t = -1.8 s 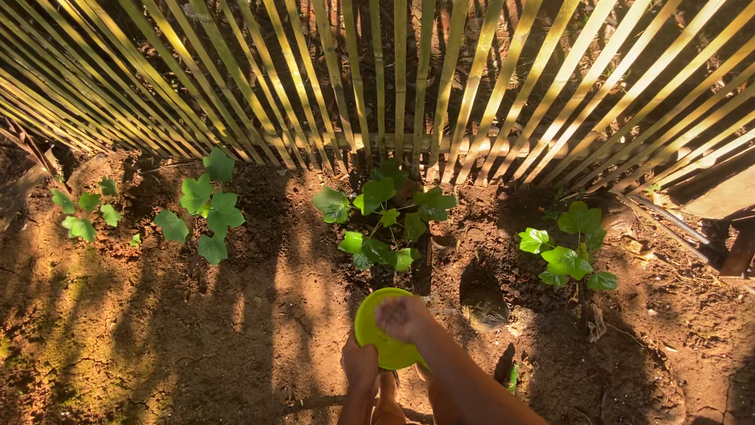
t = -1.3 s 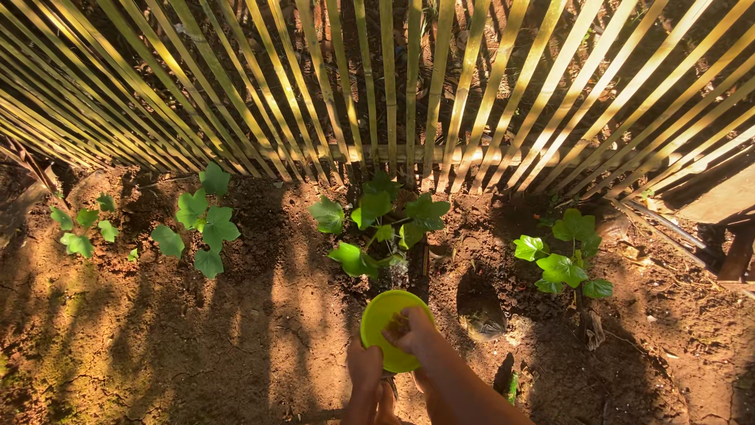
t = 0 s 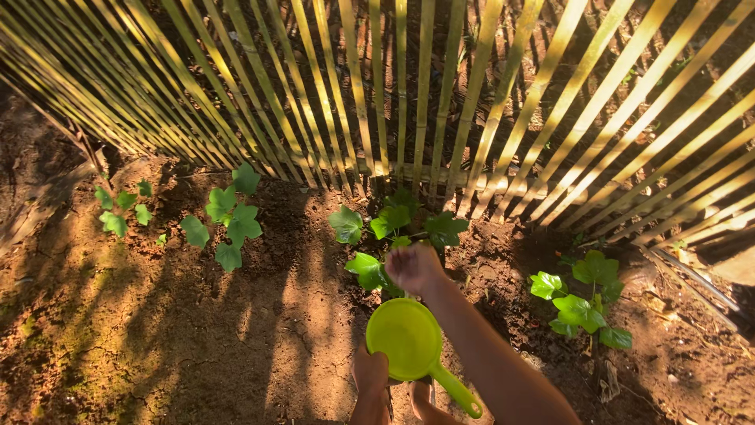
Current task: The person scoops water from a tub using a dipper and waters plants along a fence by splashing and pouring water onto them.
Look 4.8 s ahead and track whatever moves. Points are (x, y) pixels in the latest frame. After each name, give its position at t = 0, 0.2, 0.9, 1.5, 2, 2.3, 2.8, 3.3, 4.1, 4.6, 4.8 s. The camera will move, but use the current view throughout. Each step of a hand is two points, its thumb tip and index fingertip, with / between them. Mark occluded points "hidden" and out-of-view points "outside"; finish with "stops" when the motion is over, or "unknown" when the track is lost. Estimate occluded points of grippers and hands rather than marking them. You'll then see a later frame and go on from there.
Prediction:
lime green plastic dipper: (405, 340) (397, 334) (392, 338) (385, 320) (392, 324) (394, 320) (382, 330) (384, 320) (386, 319) (386, 320) (380, 322)
left hand: (380, 358)/(375, 338) (377, 358)/(364, 331) (376, 362)/(357, 338) (366, 344)/(348, 323) (375, 348)/(355, 325) (374, 336)/(356, 323) (368, 360)/(346, 336) (371, 348)/(348, 326) (372, 346)/(349, 328) (374, 344)/(353, 323) (366, 349)/(347, 329)
right hand: (403, 250)/(402, 250) (390, 194)/(387, 193) (382, 298)/(377, 303) (393, 228)/(386, 234) (393, 283)/(395, 285) (383, 310)/(378, 314) (379, 214)/(372, 219) (368, 316)/(374, 325) (400, 243)/(398, 244) (376, 301)/(379, 306) (391, 254)/(392, 254)

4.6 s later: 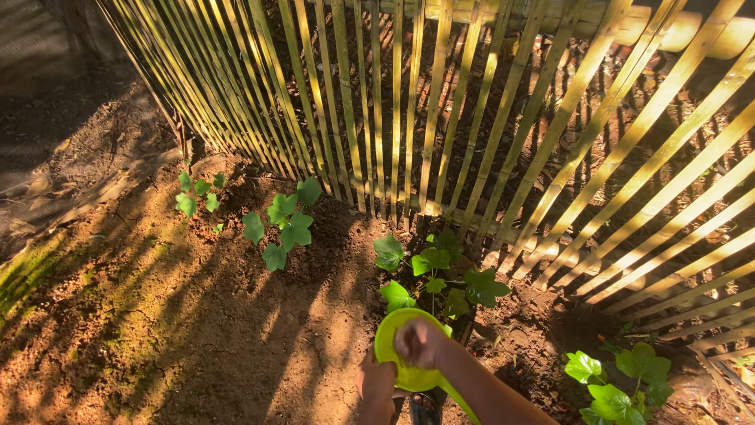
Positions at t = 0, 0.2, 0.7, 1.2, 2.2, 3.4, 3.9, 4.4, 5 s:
lime green plastic dipper: (412, 351) (405, 351) (415, 359) (410, 361) (414, 363) (414, 345) (419, 336) (409, 338) (409, 342)
left hand: (395, 371)/(377, 345) (386, 374)/(371, 349) (395, 376)/(376, 352) (391, 384)/(372, 359) (397, 385)/(378, 360) (401, 369)/(378, 345) (406, 354)/(385, 331) (393, 354)/(373, 335) (389, 362)/(373, 339)
right hand: (404, 330)/(407, 335) (430, 286)/(431, 286) (403, 335)/(402, 341) (432, 300)/(433, 307) (423, 307)/(423, 308) (436, 281)/(434, 282) (412, 325)/(411, 325) (407, 296)/(409, 305) (386, 336)/(392, 341)

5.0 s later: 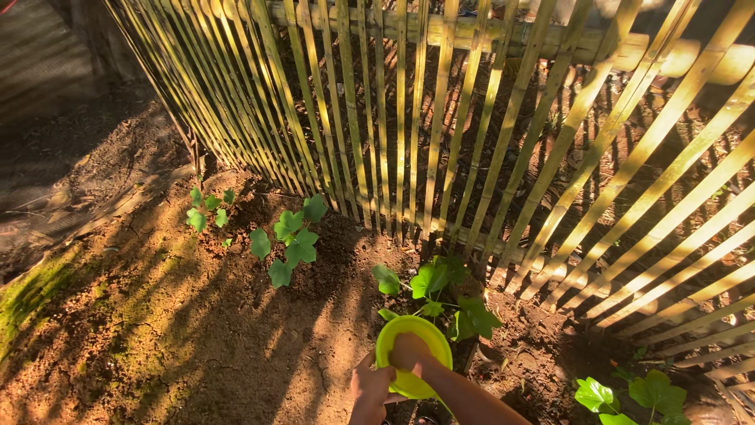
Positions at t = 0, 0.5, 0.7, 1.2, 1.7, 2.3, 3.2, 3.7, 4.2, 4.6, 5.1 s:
lime green plastic dipper: (413, 357) (398, 372) (399, 371) (427, 363) (412, 361) (430, 355) (422, 350) (397, 367) (397, 363) (415, 368) (396, 367)
left hand: (392, 377)/(376, 352) (381, 388)/(364, 370) (382, 387)/(365, 366) (407, 373)/(385, 346) (392, 376)/(375, 352) (410, 370)/(393, 339) (403, 368)/(383, 342) (378, 382)/(360, 359) (377, 384)/(361, 359) (392, 384)/(374, 363) (375, 384)/(362, 361)
right hand: (390, 350)/(396, 355) (404, 314)/(403, 311) (407, 308)/(403, 313) (406, 365)/(412, 376) (457, 292)/(452, 307) (407, 356)/(408, 364) (408, 343)/(416, 348) (427, 291)/(432, 297) (404, 312)/(408, 318) (393, 376)/(399, 383) (436, 306)/(432, 311)

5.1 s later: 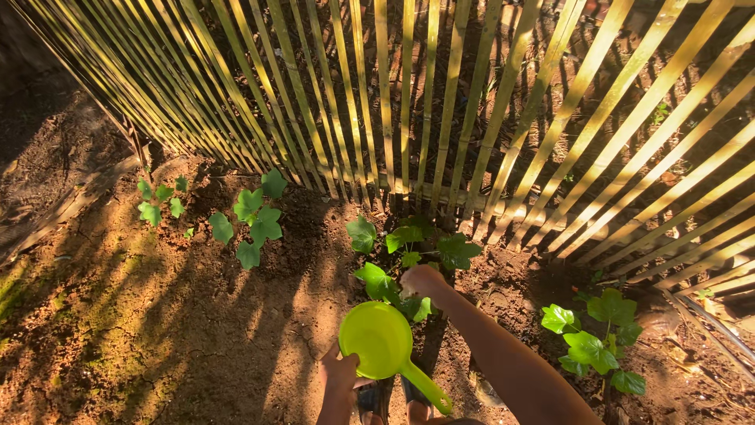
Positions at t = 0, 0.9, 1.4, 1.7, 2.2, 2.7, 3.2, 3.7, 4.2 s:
lime green plastic dipper: (376, 340) (363, 254) (374, 218) (386, 201) (419, 172) (451, 165) (408, 149) (369, 171) (399, 191)
left hand: (358, 359)/(343, 340) (375, 306)/(377, 298) (375, 271)/(367, 263) (380, 257)/(373, 252) (409, 230)/(403, 225) (430, 225)/(424, 216) (388, 221)/(382, 204) (355, 237)/(350, 226) (397, 239)/(397, 241)
right hand: (408, 275)/(405, 281) (388, 265)/(384, 261) (393, 248)/(393, 252) (403, 237)/(399, 238) (430, 199)/(428, 205) (449, 198)/(446, 201) (414, 182)/(411, 185) (380, 203)/(378, 207) (433, 224)/(429, 223)

